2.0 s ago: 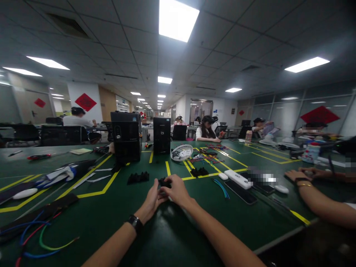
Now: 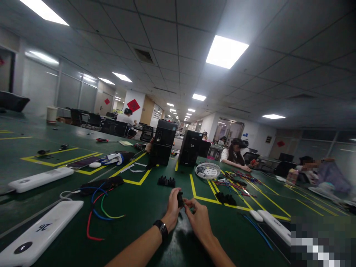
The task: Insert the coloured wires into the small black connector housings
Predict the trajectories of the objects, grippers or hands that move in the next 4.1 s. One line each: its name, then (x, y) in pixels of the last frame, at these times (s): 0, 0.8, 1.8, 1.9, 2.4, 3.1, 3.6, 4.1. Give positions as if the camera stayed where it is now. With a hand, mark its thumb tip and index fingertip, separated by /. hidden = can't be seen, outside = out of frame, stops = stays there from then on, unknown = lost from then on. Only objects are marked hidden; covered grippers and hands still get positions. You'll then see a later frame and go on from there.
small black connector housing: (180, 200) (180, 196) (180, 196) (180, 194) (179, 196) (167, 182) (181, 196) (187, 192)
short yellow wire: (185, 205) (185, 200) (189, 201) (186, 202) (182, 207) (177, 210) (179, 224) (186, 223)
left hand: (178, 190)/(180, 189) (179, 189)/(180, 190) (180, 188)/(183, 188) (179, 187)/(181, 186) (178, 185)/(181, 183) (165, 176)/(166, 173) (177, 180)/(180, 183) (181, 223)/(182, 221)
right hand: (187, 205)/(184, 205) (185, 204)/(180, 200) (189, 203)/(186, 210) (187, 204)/(183, 210) (183, 208)/(179, 217) (180, 210)/(176, 221) (182, 206)/(184, 187) (187, 196)/(187, 186)

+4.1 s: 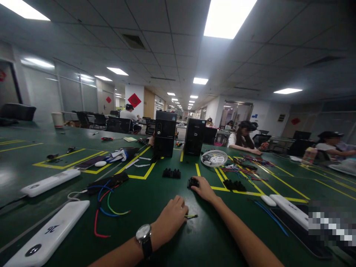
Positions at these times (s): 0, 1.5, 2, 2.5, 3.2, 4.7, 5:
small black connector housing: (193, 182) (185, 174) stops
small black connector housing: (229, 185) (229, 185) (229, 185) (226, 185) (204, 198) (192, 185) (192, 186)
short yellow wire: (190, 217) (131, 202) hidden hidden (110, 203) stops
short blue wire: (271, 216) (271, 216) (271, 216) (271, 216) hidden (196, 193) (195, 196)
left hand: (186, 216)/(188, 214) (129, 196)/(128, 204) unknown
right hand: (193, 187)/(192, 177) (185, 177)/(184, 168) (190, 176)/(192, 165) (223, 190)/(221, 185) (258, 206)/(255, 205) (195, 190)/(196, 198) (195, 193)/(197, 202)

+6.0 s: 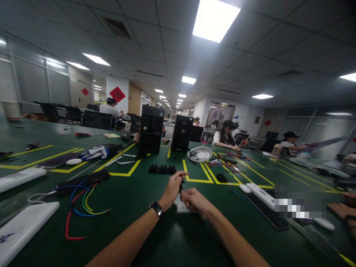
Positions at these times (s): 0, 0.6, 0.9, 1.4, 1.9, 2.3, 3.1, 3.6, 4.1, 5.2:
small black connector housing: (181, 185) (178, 184) (172, 183) (172, 180) (173, 178) (173, 178) (178, 182) (188, 176) (181, 169) (179, 169)
short blue wire: (181, 194) (179, 193) (176, 193) (174, 189) (175, 188) (177, 187) (178, 203) (185, 203) (153, 210) (132, 209)
left hand: (182, 177)/(188, 174) (179, 176)/(182, 174) (171, 174)/(172, 170) (170, 171)/(169, 166) (171, 170)/(168, 163) (175, 170)/(171, 161) (175, 165)/(177, 169) (175, 204)/(180, 204) (152, 197)/(156, 203) (134, 195)/(137, 202)
right hand: (179, 190)/(183, 200) (179, 189)/(180, 201) (177, 189)/(176, 199) (175, 189)/(176, 200) (174, 189)/(175, 199) (178, 190)/(178, 197) (177, 192)/(176, 171) (188, 180)/(187, 169) (181, 173)/(181, 163) (180, 173)/(179, 163)

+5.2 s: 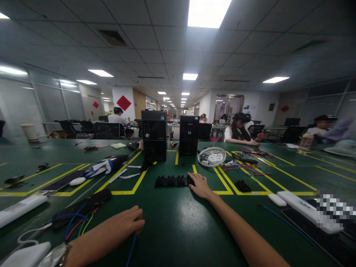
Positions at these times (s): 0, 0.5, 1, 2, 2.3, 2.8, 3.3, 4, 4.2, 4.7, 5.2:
small black connector housing: (242, 186) (242, 186) (227, 192) (198, 207) (186, 199) (191, 200) (191, 200) (194, 202) stops
short blue wire: (132, 248) hidden hidden (99, 233) stops
short blue wire: (283, 220) (283, 220) (283, 220) (224, 197) (196, 202) (200, 206) (201, 208) (201, 210) stops
right hand: (191, 185)/(188, 173) (217, 179)/(217, 170) (228, 198)/(228, 184) (226, 201)/(224, 203) (196, 204)/(195, 209) (198, 208)/(199, 215) (199, 209)/(199, 215) (201, 211)/(202, 221) (201, 210)/(202, 222) (202, 210)/(203, 221) (202, 213)/(203, 226)

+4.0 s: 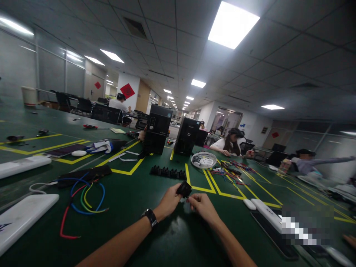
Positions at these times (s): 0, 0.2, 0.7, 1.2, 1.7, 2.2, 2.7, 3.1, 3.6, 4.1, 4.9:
small black connector housing: (184, 190) (185, 190) (184, 190) (183, 192) (182, 193) (182, 193) (181, 190) (175, 189) stops
short blue wire: (188, 198) (189, 198) (188, 198) (187, 199) (187, 200) (186, 200) (183, 198) (178, 200) stops
left hand: (185, 194)/(189, 188) (186, 194)/(190, 190) (184, 197)/(189, 189) (183, 199)/(189, 188) (182, 200)/(187, 190) (181, 201)/(186, 189) (180, 177)/(184, 176) (172, 182)/(177, 184) (171, 180)/(176, 179) (172, 178)/(176, 174) (174, 180)/(175, 175)
right hand: (189, 196)/(188, 204) (189, 196)/(188, 205) (190, 196)/(189, 205) (189, 198)/(188, 209) (188, 199)/(188, 208) (188, 198)/(188, 209) (184, 197)/(182, 207) (180, 202)/(178, 211) (178, 202)/(176, 210) (180, 200)/(177, 210) (182, 200)/(177, 208)

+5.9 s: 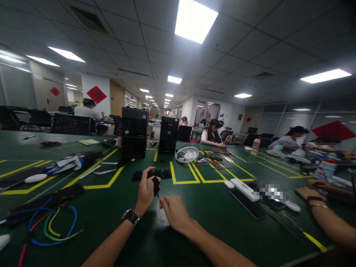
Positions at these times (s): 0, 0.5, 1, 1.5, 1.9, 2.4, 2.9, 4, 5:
small black connector housing: (159, 174) (159, 174) (159, 174) (159, 174) (159, 174) (160, 174) (161, 173) (200, 179) (200, 179)
small black connector housing: (167, 174) (167, 174) (167, 174) (167, 174) (167, 174) (168, 173) (169, 173) (207, 179) (207, 179)
small black connector housing: (155, 185) (140, 181) (163, 193) (181, 175) (176, 170) (175, 169) (177, 170) (214, 179) (209, 184)
row of black connector housings: (139, 176) (139, 176) (139, 176) (139, 176) (146, 173) (147, 172) (150, 172) (186, 178) (186, 178)
short blue wire: (159, 198) (156, 203) (161, 221) (161, 221) (161, 221) (161, 221) (161, 221) (161, 221) hidden
left hand: (155, 179)/(154, 170) (138, 174)/(138, 170) (162, 176)/(166, 180) unknown
right hand: (163, 198)/(159, 208) (158, 206)/(155, 214) (165, 201)/(164, 182) (182, 177)/(180, 169) (176, 174)/(174, 167) (176, 175)/(174, 167) (177, 175)/(175, 167) (216, 179)/(211, 170) (81, 209)/(81, 207)

